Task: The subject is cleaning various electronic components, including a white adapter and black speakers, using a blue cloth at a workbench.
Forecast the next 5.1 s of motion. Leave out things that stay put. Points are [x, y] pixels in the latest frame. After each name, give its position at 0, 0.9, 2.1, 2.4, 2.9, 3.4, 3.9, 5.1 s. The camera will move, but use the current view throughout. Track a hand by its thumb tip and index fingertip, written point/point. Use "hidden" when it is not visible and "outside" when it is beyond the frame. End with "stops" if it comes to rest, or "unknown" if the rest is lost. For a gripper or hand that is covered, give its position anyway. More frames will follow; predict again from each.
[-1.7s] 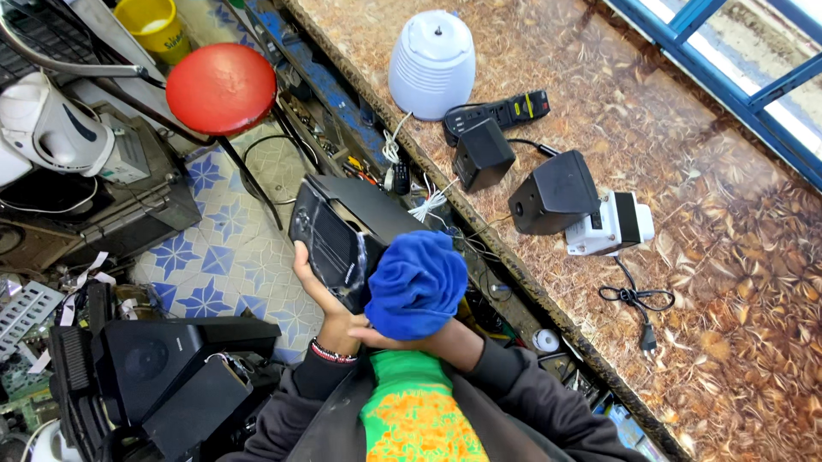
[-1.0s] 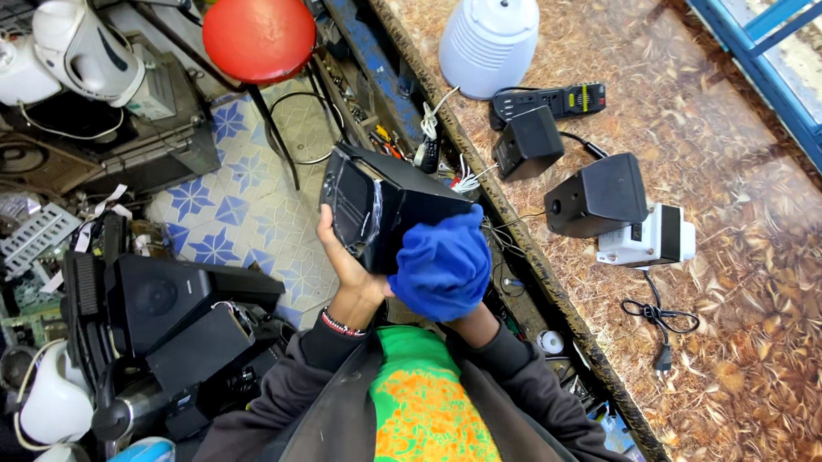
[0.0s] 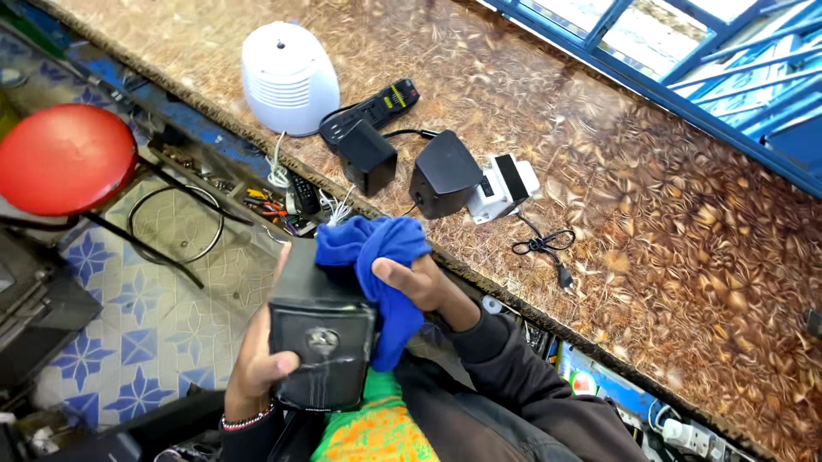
blue cloth: [383, 267] [533, 292] [514, 283] [511, 284] [432, 310] [340, 302] [179, 370] outside
large black box speaker: [324, 323] [385, 236] [444, 142] [451, 126] [442, 128] hidden hidden hidden
left hand: [289, 360]/[291, 251] [410, 292]/[313, 208] [464, 197]/[393, 124] [472, 174]/[406, 112] [332, 299]/[338, 291] [250, 430]/[249, 419] [184, 445]/[188, 442] outside
right hand: [373, 262]/[361, 270] [542, 253]/[535, 266] [514, 266]/[503, 292] [507, 268]/[499, 290] [468, 289]/[467, 300] [343, 297]/[332, 288] [168, 351]/[145, 352] outside

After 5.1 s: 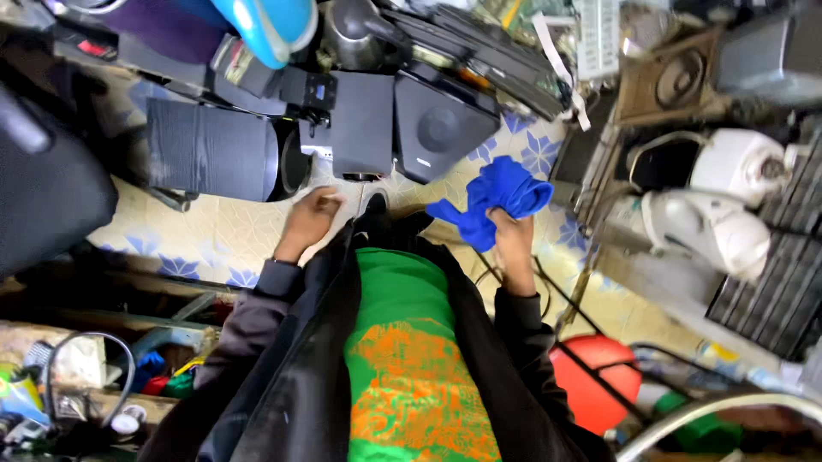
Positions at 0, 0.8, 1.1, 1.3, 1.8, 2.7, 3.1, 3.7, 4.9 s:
blue cloth: [498, 196] [514, 119] [449, 99] [438, 83] [423, 83] [495, 114] [438, 95] [513, 114] [419, 145]
left hand: [341, 200]/[336, 190] [431, 167]/[424, 159] [413, 238]/[402, 229] [412, 264]/[408, 268] [415, 269]/[409, 266] [425, 249]/[417, 249] [436, 256]/[427, 257] [444, 238]/[433, 235] [455, 303]/[457, 302]
right hand: [483, 210]/[498, 189] [515, 119]/[516, 118] [467, 101]/[454, 76] [437, 124]/[418, 86] [422, 118]/[408, 80] [496, 120]/[490, 101] [431, 77]/[410, 48] [487, 90]/[507, 73] [434, 186]/[403, 185]

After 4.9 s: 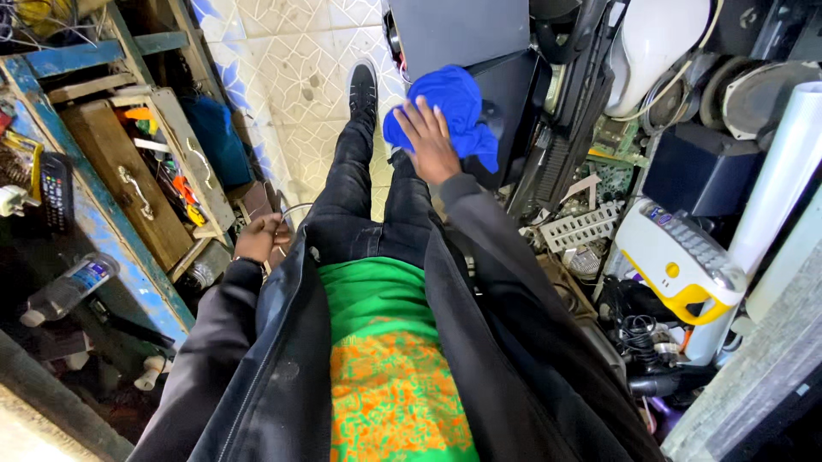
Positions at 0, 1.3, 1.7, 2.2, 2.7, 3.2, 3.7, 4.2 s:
blue cloth: [447, 113] [482, 147] [489, 146] [494, 136] [489, 131] stops
left hand: [280, 217]/[283, 216] [294, 215]/[299, 213] [288, 217]/[294, 215] [287, 196]/[289, 194] [283, 194]/[290, 191] [281, 196]/[289, 192] [289, 191]/[298, 191] [288, 196]/[297, 196]
right hand: [404, 147]/[392, 110] [488, 134]/[507, 125] [513, 130]/[532, 111] [474, 142]/[518, 121] [499, 97]/[535, 73] [508, 94]/[553, 70] [522, 82]/[534, 80] [501, 108]/[535, 90]

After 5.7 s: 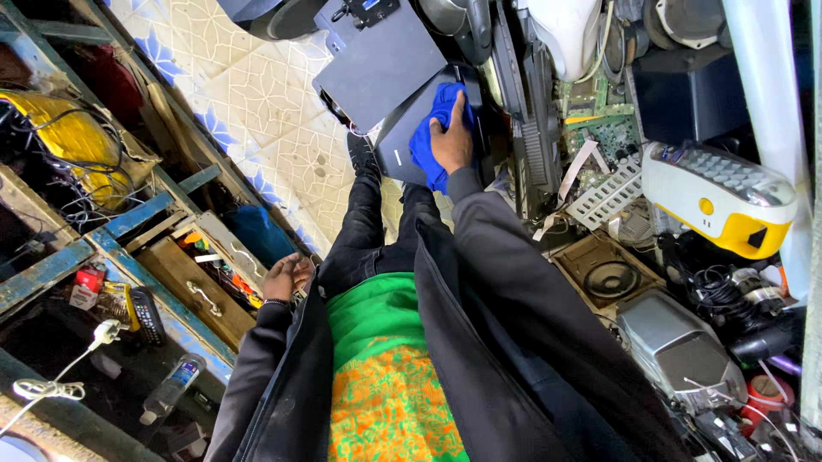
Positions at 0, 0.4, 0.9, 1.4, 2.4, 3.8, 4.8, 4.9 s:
blue cloth: [437, 135] [438, 138] [435, 141] [435, 141] [440, 163] [475, 174] [489, 152] [488, 155]
left hand: [296, 257]/[300, 253] [301, 259]/[309, 260] [300, 258]/[306, 255] [299, 257]/[303, 255] [306, 247]/[307, 247] [299, 224]/[299, 225] [293, 227]/[294, 227] [291, 229]/[292, 227]
right hand: [432, 121]/[461, 92] [435, 91]/[462, 67] [437, 114]/[464, 84] [433, 104]/[459, 73] [454, 156]/[466, 143] [474, 167]/[496, 164] [496, 145]/[500, 138] [501, 144]/[501, 143]

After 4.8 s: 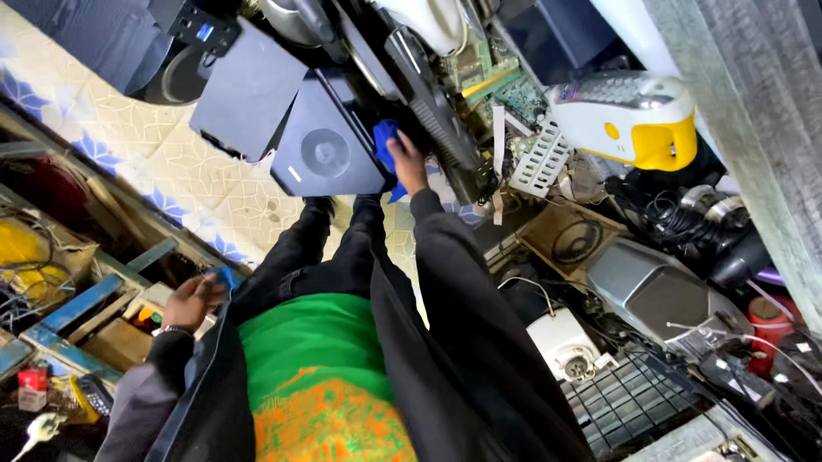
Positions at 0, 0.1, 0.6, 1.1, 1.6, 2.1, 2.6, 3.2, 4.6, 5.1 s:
blue cloth: [387, 148] [388, 150] [344, 59] [385, 115] [407, 133] hidden hidden [398, 135] [451, 170] [398, 262]
long black three-driver speaker: [437, 118] [437, 118] [437, 118] [437, 118] [437, 118] [437, 118] [437, 118] [437, 118] [466, 125] [364, 204]
left hand: [212, 275]/[217, 276] [210, 278]/[216, 276] [208, 295]/[214, 300] [207, 280]/[217, 281] [206, 282]/[215, 285] [211, 283]/[219, 286] [218, 277]/[227, 279] [220, 278]/[224, 275] [217, 280]/[220, 279] [123, 225]/[201, 164]
right hand: [386, 138]/[397, 131] [391, 136]/[401, 136] [342, 57]/[347, 62] [378, 112]/[400, 117] [404, 127]/[411, 119] [361, 73]/[365, 74] [386, 110]/[391, 118] [391, 137]/[400, 135] [493, 158]/[470, 155] [441, 214]/[437, 208]

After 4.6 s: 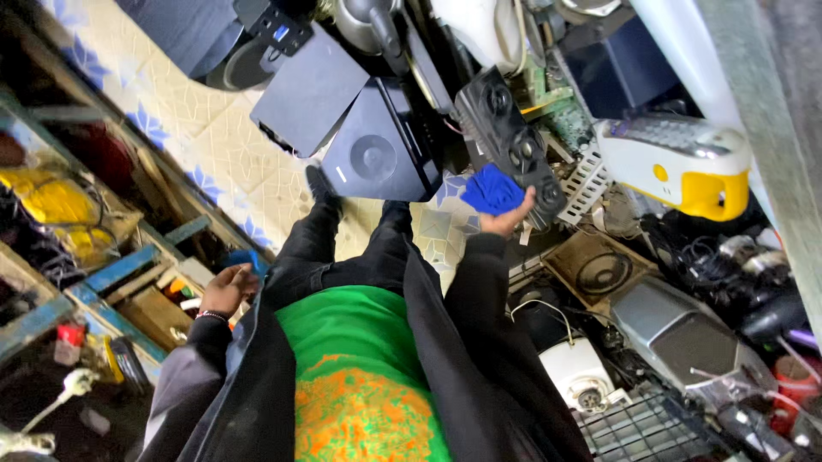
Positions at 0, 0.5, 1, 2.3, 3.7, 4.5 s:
blue cloth: [492, 190] [438, 277] [296, 298] [4, 299] outside [29, 286]
long black three-driver speaker: [511, 148] [407, 223] [195, 181] [102, 223] [65, 161] [104, 119]
left hand: [252, 265]/[254, 265] [205, 215]/[272, 164] [60, 240]/[80, 179] [66, 337]/[21, 312] outside outside
right hand: [535, 185]/[513, 178] [489, 237]/[484, 231] [307, 298]/[313, 225] [64, 347]/[48, 276] [4, 333]/outside [89, 288]/outside

